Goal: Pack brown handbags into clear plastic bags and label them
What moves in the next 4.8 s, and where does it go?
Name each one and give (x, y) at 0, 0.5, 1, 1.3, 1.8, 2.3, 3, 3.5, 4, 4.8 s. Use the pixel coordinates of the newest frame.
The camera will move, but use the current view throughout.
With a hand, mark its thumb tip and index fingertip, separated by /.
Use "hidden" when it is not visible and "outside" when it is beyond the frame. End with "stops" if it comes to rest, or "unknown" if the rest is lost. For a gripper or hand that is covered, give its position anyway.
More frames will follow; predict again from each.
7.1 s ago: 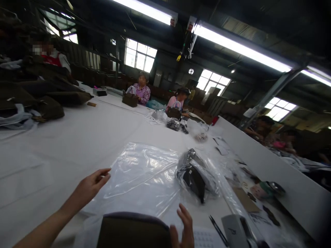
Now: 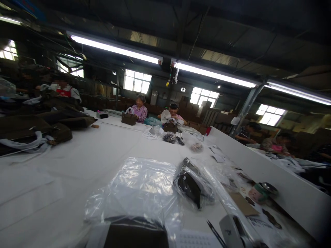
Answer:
brown handbag: (136, 234) outside outside outside (117, 245) (126, 241) (140, 216) (123, 197) (138, 206) (138, 206)
clear plastic bag: (133, 217) (132, 233) outside outside (124, 225) (128, 223) (142, 200) (120, 197) (132, 237) (132, 237)

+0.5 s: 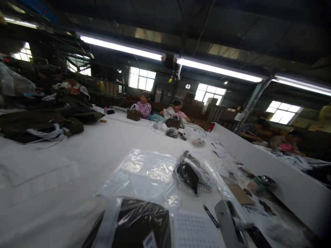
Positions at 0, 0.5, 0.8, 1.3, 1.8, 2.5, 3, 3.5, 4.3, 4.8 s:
brown handbag: (137, 207) (132, 217) (127, 224) (125, 197) (132, 198) (144, 187) (129, 173) (143, 183) stops
clear plastic bag: (137, 198) (134, 211) (132, 205) (130, 185) (134, 187) (145, 175) (127, 173) (137, 202) stops

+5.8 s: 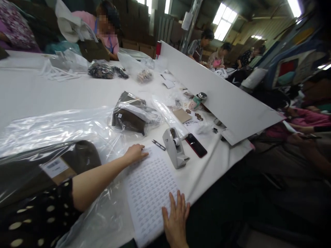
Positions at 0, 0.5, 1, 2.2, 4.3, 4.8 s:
small white barcode label: hidden hidden hidden (131, 154) (114, 149) outside
left hand: (148, 153)/(145, 148) (150, 153)/(149, 147) (146, 156)/(142, 156) (49, 205)/(65, 194) unknown
right hand: (164, 208)/(170, 194) (166, 188)/(166, 181) (149, 152)/(148, 149) (133, 154)/(137, 154) (106, 151)/(114, 154) unknown

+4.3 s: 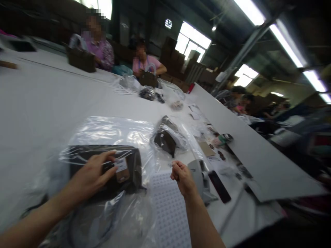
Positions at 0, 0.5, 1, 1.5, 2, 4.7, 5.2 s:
brown handbag: (101, 172) (101, 172) (101, 172) (101, 172) (101, 172) outside outside
clear plastic bag: (98, 193) (98, 193) (98, 193) (98, 193) (98, 193) (50, 208) (52, 202)
small white barcode label: (172, 165) (27, 231) outside hidden hidden hidden hidden
right hand: (169, 166)/(169, 169) (26, 226)/(44, 229) unknown

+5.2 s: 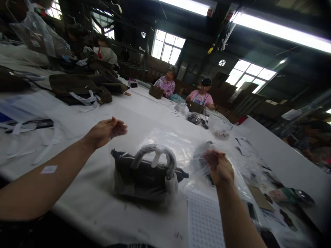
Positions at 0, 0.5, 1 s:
brown handbag: (146, 176) (161, 149) (158, 167)
clear plastic bag: (153, 165) (162, 158) (153, 186)
small white barcode label: (49, 169) (59, 175) (48, 208)
left hand: (119, 116)/(122, 123) (124, 146)/(127, 154) (113, 191)/(114, 192)
right hand: (220, 149)/(213, 151) (211, 173)/(204, 179) (150, 235)/(155, 208)

